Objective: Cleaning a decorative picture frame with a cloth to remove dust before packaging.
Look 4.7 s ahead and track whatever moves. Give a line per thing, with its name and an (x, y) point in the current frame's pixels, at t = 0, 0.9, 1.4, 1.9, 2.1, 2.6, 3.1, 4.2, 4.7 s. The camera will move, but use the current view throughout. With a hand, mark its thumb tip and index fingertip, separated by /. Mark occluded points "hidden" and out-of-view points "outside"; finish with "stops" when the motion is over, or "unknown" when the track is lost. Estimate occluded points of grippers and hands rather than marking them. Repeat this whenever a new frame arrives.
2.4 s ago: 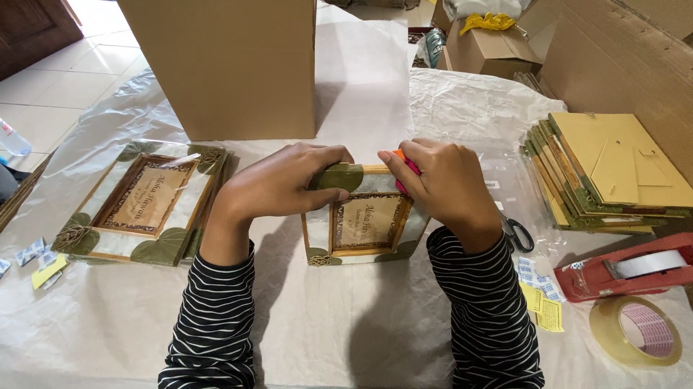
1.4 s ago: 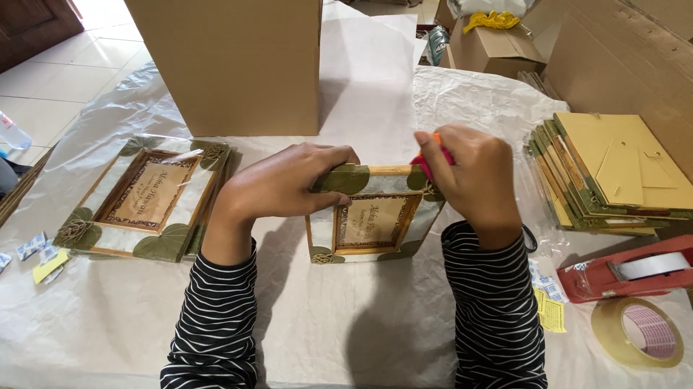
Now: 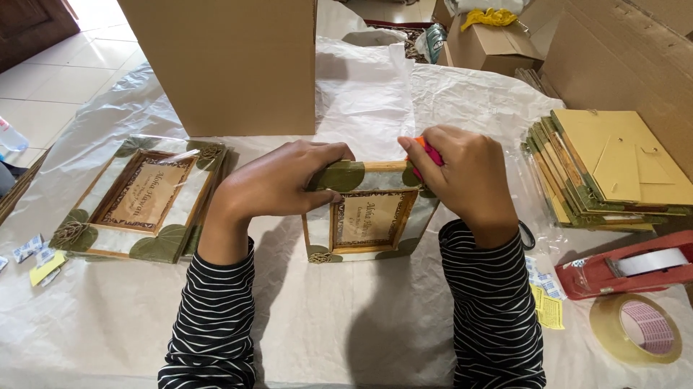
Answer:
leaf-decorated picture frame: (368, 212) (367, 212) (367, 211) (368, 212) (367, 211) (367, 211) (368, 212) (382, 207) (360, 206)
pink, blue and orange cloth: (426, 156) (419, 156) (421, 156) (410, 158) (417, 164) (428, 159) (414, 159) (431, 201) (418, 170)
left hand: (334, 199)/(349, 166) (335, 201)/(349, 167) (332, 200)/(350, 158) (333, 200)/(351, 157) (334, 201)/(354, 159) (331, 198)/(351, 157) (332, 200)/(353, 160) (356, 163)/(372, 139) (347, 169)/(381, 148)
right hand: (404, 142)/(430, 161) (397, 143)/(421, 169) (398, 142)/(423, 169) (388, 146)/(413, 171) (397, 144)/(421, 174) (405, 139)/(435, 170) (393, 144)/(421, 174) (389, 216)/(431, 218) (433, 172)/(429, 161)

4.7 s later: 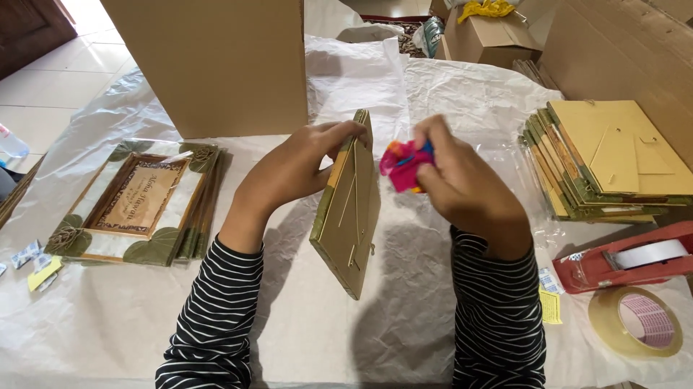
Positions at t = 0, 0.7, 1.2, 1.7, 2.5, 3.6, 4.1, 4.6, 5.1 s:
pink, blue and orange cloth: (405, 165) (378, 187) (370, 175) (361, 208) (361, 248) (373, 202) (382, 152) (379, 207) (383, 219)
left hand: (335, 166)/(367, 144) (333, 187)/(373, 130) (341, 185)/(381, 123) (341, 186)/(377, 126) (339, 187)/(373, 125) (347, 190)/(372, 126) (343, 186)/(377, 123) (332, 187)/(371, 127) (331, 186)/(369, 127)
right hand: (421, 167)/(417, 156) (376, 190)/(373, 180) (363, 187)/(360, 179) (352, 224)/(351, 220) (351, 256)/(355, 250) (367, 203)/(362, 195) (376, 149)/(373, 143) (369, 201)/(365, 196) (373, 214)/(372, 209)

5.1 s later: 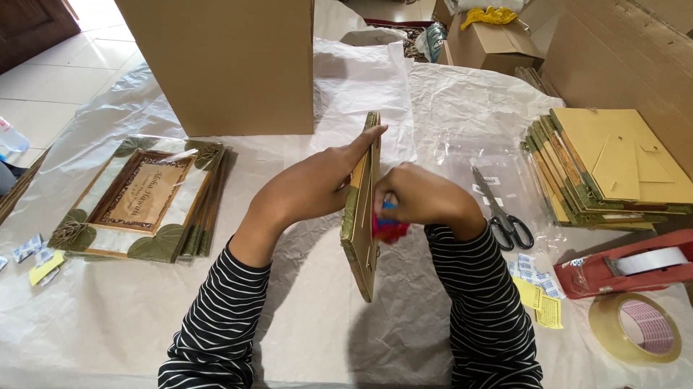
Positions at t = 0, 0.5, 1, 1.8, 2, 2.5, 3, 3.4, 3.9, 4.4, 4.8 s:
pink, blue and orange cloth: (388, 220) (388, 224) (386, 197) (393, 153) (390, 145) (402, 132) (402, 144) (396, 134) (395, 137) (388, 133) (387, 194)
left hand: (339, 186)/(378, 129) (338, 188)/(377, 129) (340, 188)/(377, 127) (342, 190)/(378, 129) (342, 190)/(378, 124) (343, 193)/(377, 128) (344, 192)/(377, 130) (344, 192)/(378, 127) (345, 192)/(373, 133) (344, 190)/(370, 119) (349, 186)/(374, 153)
right hand: (378, 214)/(377, 210) (385, 222)/(374, 219) (380, 195)/(372, 188) (381, 142)/(380, 139) (368, 162)/(374, 134) (384, 158)/(391, 118) (381, 153)/(387, 140) (396, 133)/(385, 121) (387, 148)/(387, 125) (382, 140)/(372, 127) (385, 185)/(382, 175)

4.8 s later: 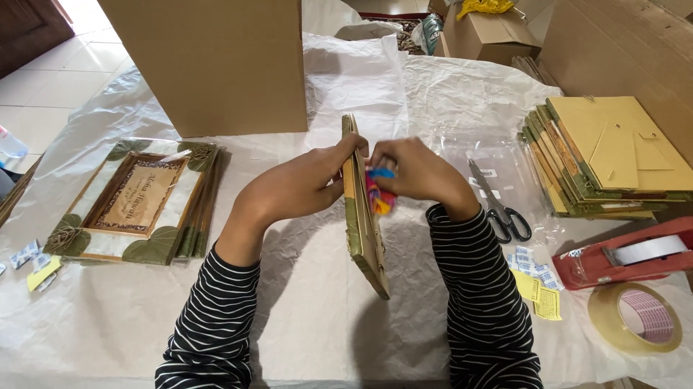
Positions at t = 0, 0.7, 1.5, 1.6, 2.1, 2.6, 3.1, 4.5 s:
leaf-decorated picture frame: (363, 207) (358, 207) (356, 208) (356, 206) (354, 208) (353, 208) (349, 209) (344, 209)
pink, blue and orange cloth: (380, 190) (381, 207) (386, 232) (384, 230) (386, 236) (386, 239) (382, 239) (376, 231)
left hand: (339, 184)/(364, 150) (333, 183)/(356, 153) (331, 183)/(356, 154) (331, 183)/(355, 155) (330, 184)/(354, 155) (329, 184)/(352, 155) (321, 180)/(348, 158) (308, 178)/(343, 154)
right hand: (378, 182)/(374, 171) (379, 196)/(381, 190) (378, 217)/(382, 212) (377, 216)/(380, 212) (376, 213)/(385, 215) (371, 209)/(386, 214) (367, 210)/(376, 213) (364, 220)/(363, 214)

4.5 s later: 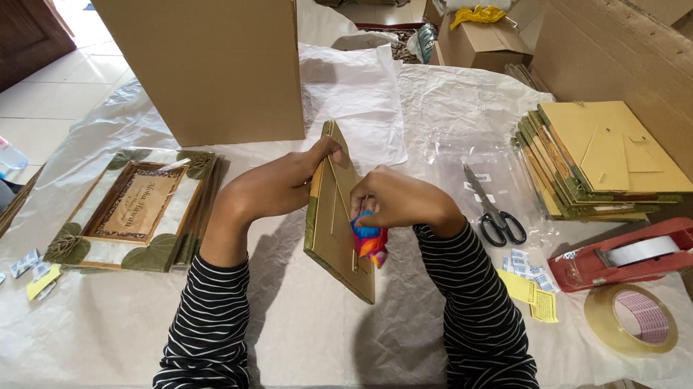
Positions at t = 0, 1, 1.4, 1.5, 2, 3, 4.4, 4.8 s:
leaf-decorated picture frame: (339, 214) (341, 215) (346, 218) (348, 217) (343, 219) (310, 203) (326, 204) (323, 206)
pink, blue and orange cloth: (370, 236) (367, 185) (377, 215) (379, 219) (381, 232) (390, 226) (394, 191) (335, 183)
left hand: (303, 184)/(337, 161) (309, 187)/(340, 160) (313, 190)/(336, 170) (312, 190)/(336, 169) (304, 191)/(331, 168) (293, 164)/(304, 150) (310, 199)/(319, 179) (316, 198)/(321, 180)
right hand: (359, 225)/(358, 219) (357, 161)/(355, 151) (366, 191)/(362, 185) (369, 198)/(365, 188) (373, 214)/(358, 179) (388, 200)/(378, 185) (394, 170)/(383, 148) (337, 183)/(326, 164)

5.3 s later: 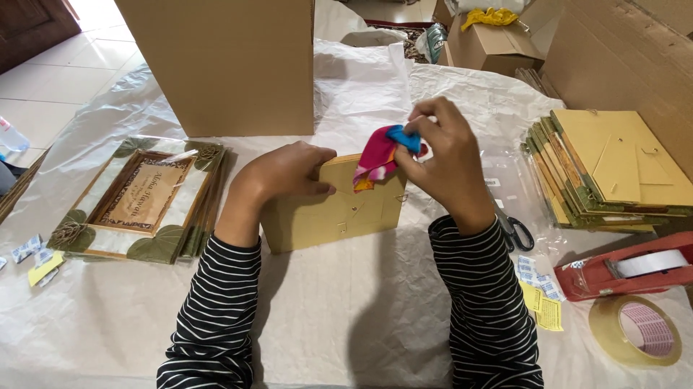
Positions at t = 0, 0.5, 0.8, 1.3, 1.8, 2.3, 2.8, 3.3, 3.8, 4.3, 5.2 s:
leaf-decorated picture frame: (336, 201) (351, 151) (371, 138) (383, 140) (381, 178) stops
pink, blue and orange cloth: (384, 152) (410, 117) (430, 99) (443, 106) (386, 134) (397, 136) (391, 173) (394, 163) (419, 134) (406, 151) (423, 129)
left hand: (326, 190)/(332, 173) (337, 149)/(329, 147) (355, 134)/(349, 138) (362, 144)/(361, 138) (342, 161)/(349, 155) (354, 164)/(354, 133) (351, 161)/(350, 133) stops
right hand: (402, 144)/(404, 138) (412, 125)/(408, 114) (418, 115)/(420, 112) (430, 109)/(449, 108) (389, 141)/(395, 140) (405, 138)/(402, 130) (401, 174)/(396, 161) (397, 174)/(397, 161) (425, 137)/(427, 129) (414, 175)/(418, 174) (423, 151)/(435, 128)

